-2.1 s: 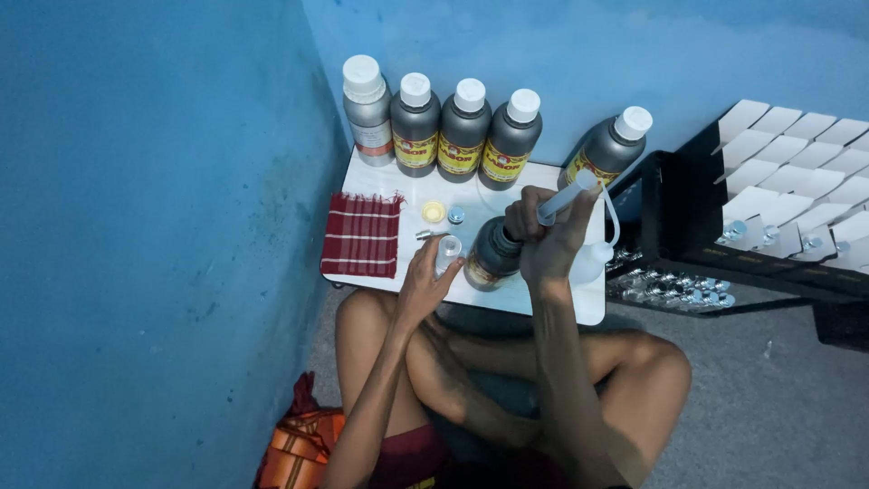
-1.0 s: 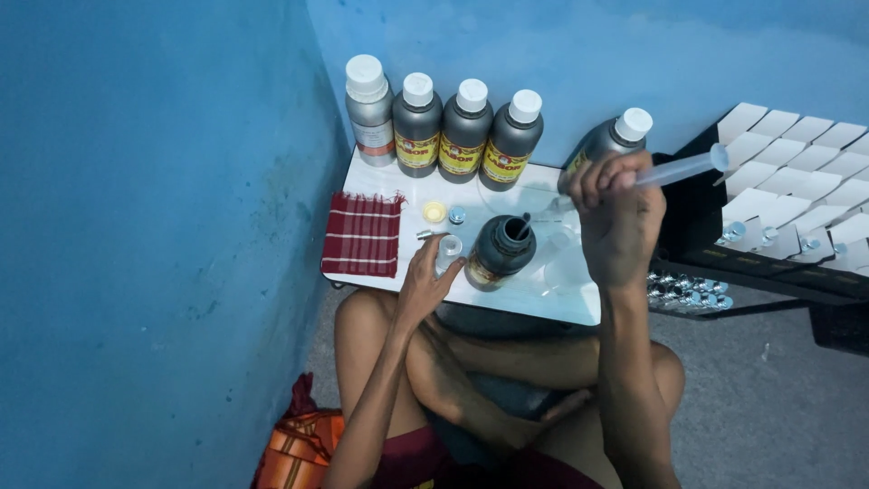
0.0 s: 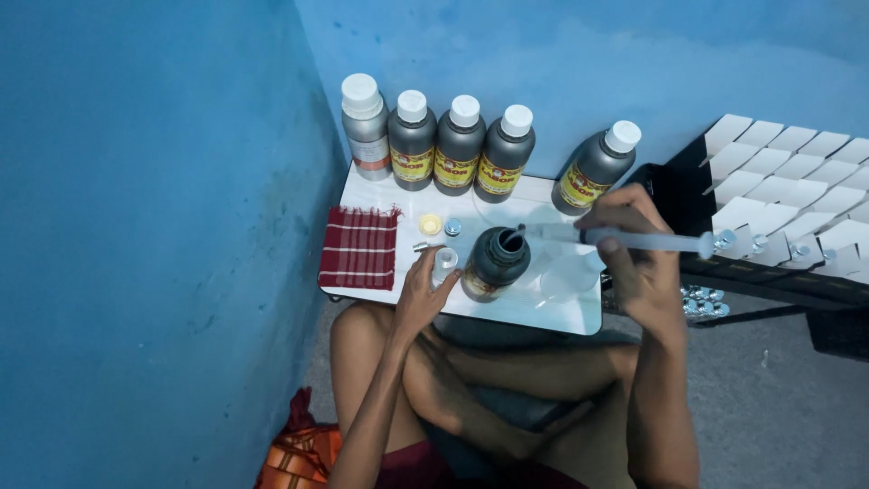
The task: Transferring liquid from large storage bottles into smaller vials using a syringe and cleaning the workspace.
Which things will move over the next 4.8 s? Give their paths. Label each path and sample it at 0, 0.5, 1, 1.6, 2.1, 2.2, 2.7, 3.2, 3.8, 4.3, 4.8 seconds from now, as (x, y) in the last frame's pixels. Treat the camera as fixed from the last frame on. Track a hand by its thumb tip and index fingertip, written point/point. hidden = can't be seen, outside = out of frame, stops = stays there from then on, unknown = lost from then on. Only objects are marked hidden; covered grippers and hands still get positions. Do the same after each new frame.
large plastic syringe with tube: (618, 239) (633, 252) (643, 261) (642, 266) (637, 274) (638, 273) (642, 289) (651, 285) (652, 289) (661, 288) (659, 279)
small clear glass vial: (444, 265) (446, 267) (448, 268) (445, 268) (446, 266) (447, 265) (457, 262) stops
right hand: (606, 241)/(579, 227) (626, 246)/(603, 242) (637, 253)/(611, 247) (640, 260)/(607, 252) (636, 275)/(607, 259) (639, 276)/(606, 259) (626, 288)/(598, 269) (646, 286)/(610, 267) (644, 287)/(611, 271) (652, 291)/(623, 272) (647, 280)/(622, 264)

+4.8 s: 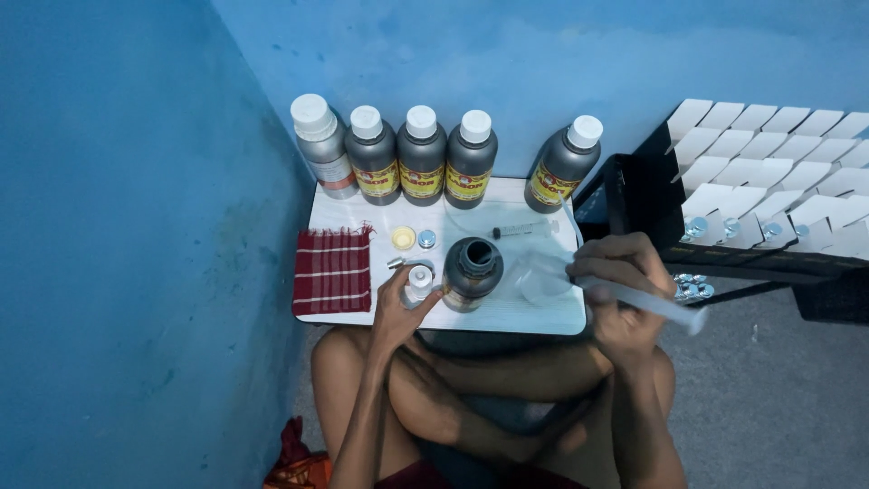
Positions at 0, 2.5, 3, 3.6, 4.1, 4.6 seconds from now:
large plastic syringe with tube: (610, 289) (596, 288) (591, 287) (587, 280) (583, 279) (573, 236)
right hand: (597, 293)/(573, 275) (577, 289)/(551, 272) (571, 285)/(547, 272) (566, 271)/(549, 264) (575, 279)/(548, 267) (629, 253)/(573, 227)

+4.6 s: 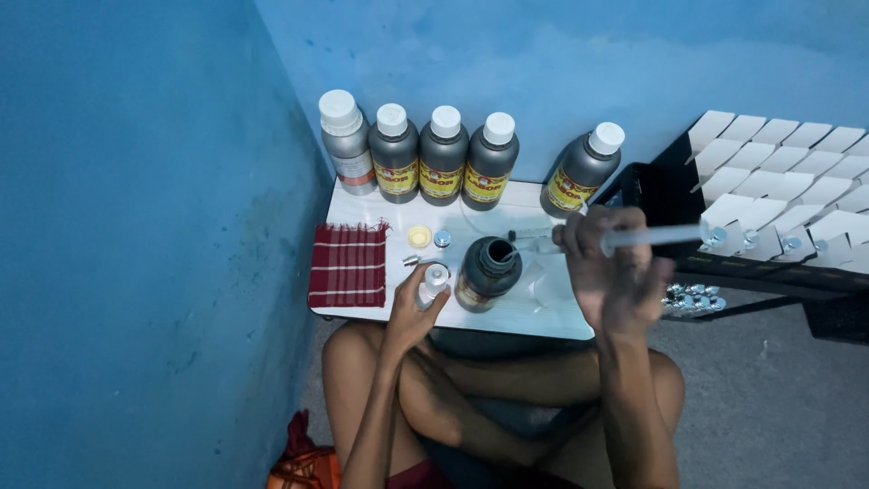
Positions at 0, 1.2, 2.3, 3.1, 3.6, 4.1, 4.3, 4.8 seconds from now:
large plastic syringe with tube: (604, 239) (586, 241) (673, 284) (631, 300) (624, 303) (619, 299) (615, 292) (609, 259)
small clear glass vial: (433, 284) (431, 287) (459, 317) (471, 317) (474, 321) (475, 322) (476, 323) (481, 327)
left hand: (445, 291)/(444, 271) (448, 294)/(445, 275) (480, 324)/(477, 299) (496, 329)/(488, 296) (501, 332)/(493, 299) (502, 334)/(495, 300) (502, 334)/(496, 300) (506, 339)/(500, 308)
right hand: (662, 258)/(604, 231) (690, 241)/(597, 254) (810, 326)/(694, 311) (754, 322)/(673, 300) (716, 312)/(706, 281) (710, 317)/(707, 280) (701, 329)/(691, 275) (669, 252)/(655, 232)

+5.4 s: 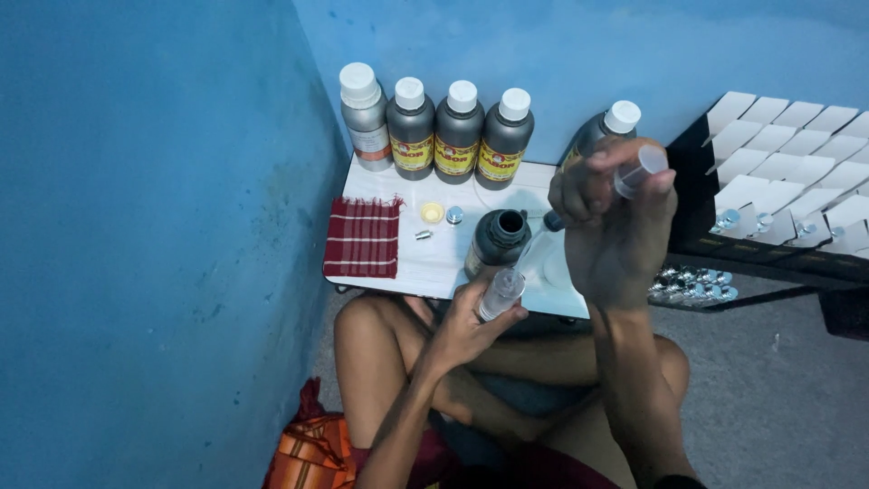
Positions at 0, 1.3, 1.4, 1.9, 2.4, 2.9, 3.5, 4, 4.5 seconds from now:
large plastic syringe with tube: (597, 194) (578, 163) (579, 165) (591, 198) (634, 177) (600, 197) (522, 212) (519, 211) (524, 205)
small clear glass vial: (501, 293) (504, 289) (503, 290) (499, 285) (444, 262) stops
left hand: (522, 312)/(516, 293) (527, 309)/(521, 275) (526, 307)/(520, 274) (520, 302)/(515, 268) (471, 274)/(458, 248) (482, 283)/(451, 257) (483, 284)/(451, 255) (485, 286)/(452, 247) (482, 286)/(450, 241)
right hand: (680, 174)/(592, 165) (672, 94)/(582, 182) (668, 102)/(578, 178) (661, 152)/(618, 195) (715, 183)/(659, 184) (660, 216)/(600, 216) (543, 200)/(510, 207) (540, 197)/(502, 191) (551, 191)/(511, 195)

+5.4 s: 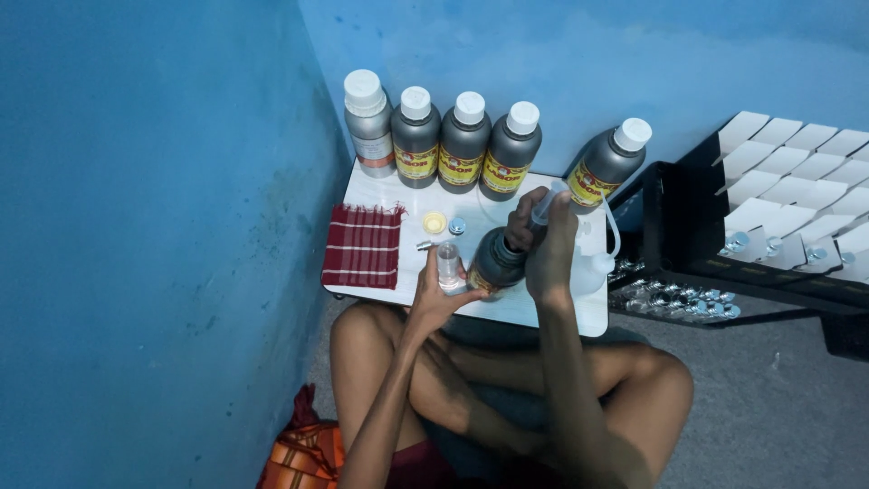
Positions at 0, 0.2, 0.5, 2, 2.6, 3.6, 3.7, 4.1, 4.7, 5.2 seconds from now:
large plastic syringe with tube: (536, 217) (536, 212) (534, 212) (532, 204) (616, 225) (624, 242) (618, 242) (615, 247) (622, 248) (642, 248)
left hand: (487, 298)/(455, 254) (485, 298)/(455, 255) (485, 297)/(454, 254) (486, 297)/(451, 245) (482, 285)/(458, 269) (481, 286)/(459, 271) (481, 284)/(458, 270) (478, 282)/(459, 267) (487, 286)/(462, 266) (485, 286)/(462, 264)
right hand: (579, 193)/(522, 215) (573, 183)/(519, 211) (567, 182)/(517, 216) (583, 165)/(516, 204) (735, 231)/(610, 236) (735, 263)/(606, 250) (727, 271)/(600, 254) (716, 275)/(590, 258) (730, 274)/(604, 260) (750, 280)/(634, 263)

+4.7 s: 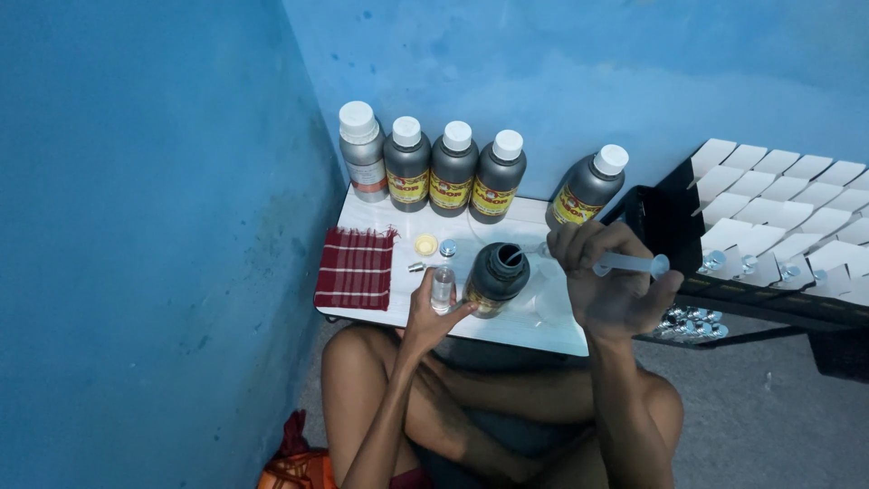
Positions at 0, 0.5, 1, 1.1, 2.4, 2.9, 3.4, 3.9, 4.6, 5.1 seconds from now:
large plastic syringe with tube: (596, 258) (614, 258) (620, 243) (618, 239) (525, 240) (603, 232) (629, 274) (615, 275) (603, 330) (611, 343)
right hand: (691, 277)/(581, 269) (709, 283)/(608, 272) (724, 251)/(627, 252) (721, 243)/(626, 237) (557, 224)/(506, 248) (703, 236)/(603, 248) (732, 310)/(626, 298) (608, 284)/(606, 278) (586, 337)/(577, 319) (598, 357)/(599, 341)

